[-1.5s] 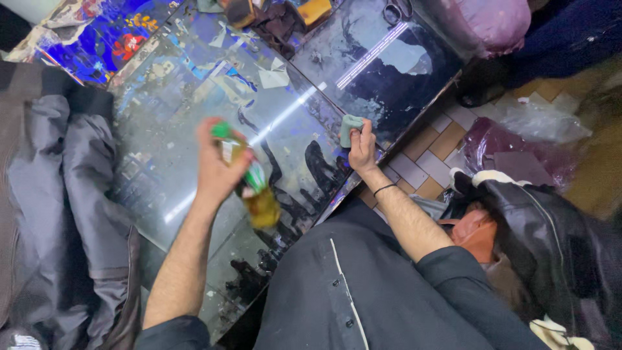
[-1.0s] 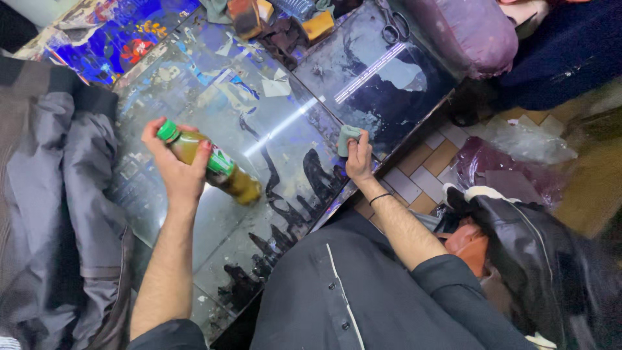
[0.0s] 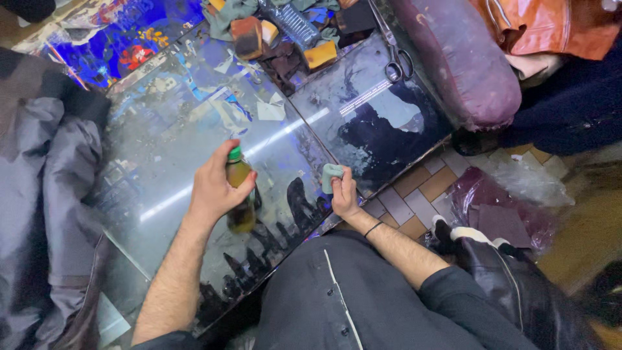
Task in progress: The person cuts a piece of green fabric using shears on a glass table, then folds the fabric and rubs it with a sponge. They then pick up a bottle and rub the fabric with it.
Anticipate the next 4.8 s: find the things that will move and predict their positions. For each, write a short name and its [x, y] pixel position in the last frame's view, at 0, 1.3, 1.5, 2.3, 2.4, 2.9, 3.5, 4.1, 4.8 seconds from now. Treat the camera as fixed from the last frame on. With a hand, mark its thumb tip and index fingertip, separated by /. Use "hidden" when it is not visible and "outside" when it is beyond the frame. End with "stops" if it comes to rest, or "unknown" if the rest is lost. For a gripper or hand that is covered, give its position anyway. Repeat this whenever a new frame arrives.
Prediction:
plastic bottle of yellowish liquid: [239, 192] [309, 186] [320, 186] [323, 191] [323, 189] [329, 180] [333, 180] [324, 179] [327, 185]
green bottle cap with orange inside: [233, 154] [299, 195] [313, 189] [324, 186] [324, 184] [326, 181] [332, 177] [331, 176] [330, 183]
folded green fabric pad: [331, 177] [347, 163] [342, 163] [344, 156] [346, 156] [345, 153] [344, 149] [345, 151] [346, 155]
left hand: [250, 171]/[230, 138] [323, 195]/[300, 189] [342, 197]/[315, 181] [326, 197]/[322, 193] [323, 197]/[322, 193] [332, 196]/[333, 183] [326, 192]/[336, 176] [334, 185]/[309, 184] [321, 202]/[342, 184]
right hand: [335, 175]/[334, 166] [359, 160]/[338, 156] [355, 163]/[329, 159] [356, 157]/[342, 153] [357, 158]/[343, 153] [356, 154]/[342, 148] [355, 149]/[342, 141] [354, 151]/[342, 144] [356, 155]/[345, 148]

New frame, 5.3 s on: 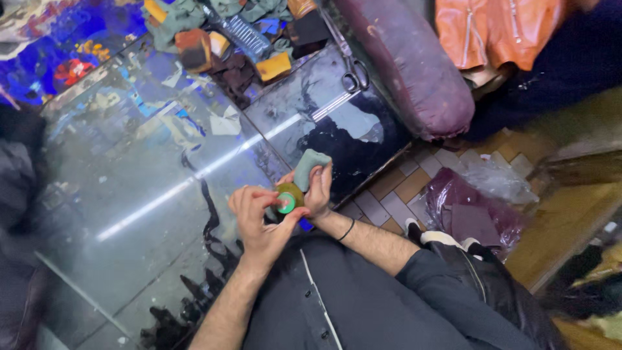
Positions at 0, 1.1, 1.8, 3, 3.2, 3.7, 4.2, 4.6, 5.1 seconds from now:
plastic bottle of yellowish liquid: [291, 196] [299, 206] [292, 213] [290, 209] [279, 204] [245, 191] [273, 149] [282, 135] [284, 133]
green bottle cap with orange inside: [285, 202] [312, 220] [260, 131] [252, 122] stops
folded green fabric pad: [310, 168] [316, 174] [316, 181] [316, 176] [306, 169] [316, 166] [376, 139] [378, 141] [376, 145]
left hand: [307, 211]/[280, 198] [287, 219]/[298, 206] [249, 131]/[249, 117] [236, 149]/[229, 138] [287, 226]/[256, 186] [267, 200]/[229, 167] [288, 158]/[280, 120] [296, 141]/[292, 108] [300, 139]/[294, 110]
right hand: [319, 170]/[308, 162] [326, 176]/[314, 171] [327, 184]/[312, 179] [326, 178]/[312, 172] [316, 172]/[300, 168] [323, 161]/[317, 156] [379, 137]/[378, 132] [382, 139]/[380, 135] [381, 142]/[379, 139]

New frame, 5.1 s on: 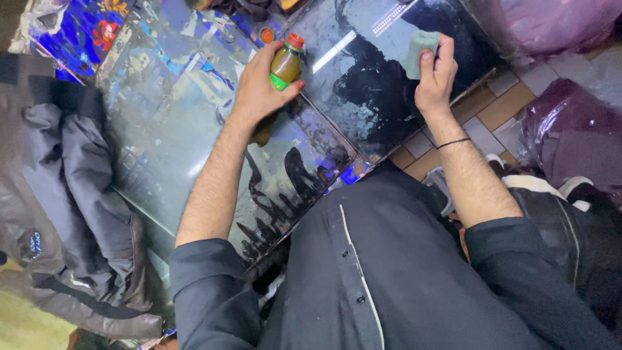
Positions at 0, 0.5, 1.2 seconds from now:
plastic bottle of yellowish liquid: [278, 86] [287, 73] [296, 68]
left hand: [300, 86]/[282, 43] [306, 81]/[296, 37] [310, 78]/[305, 35]

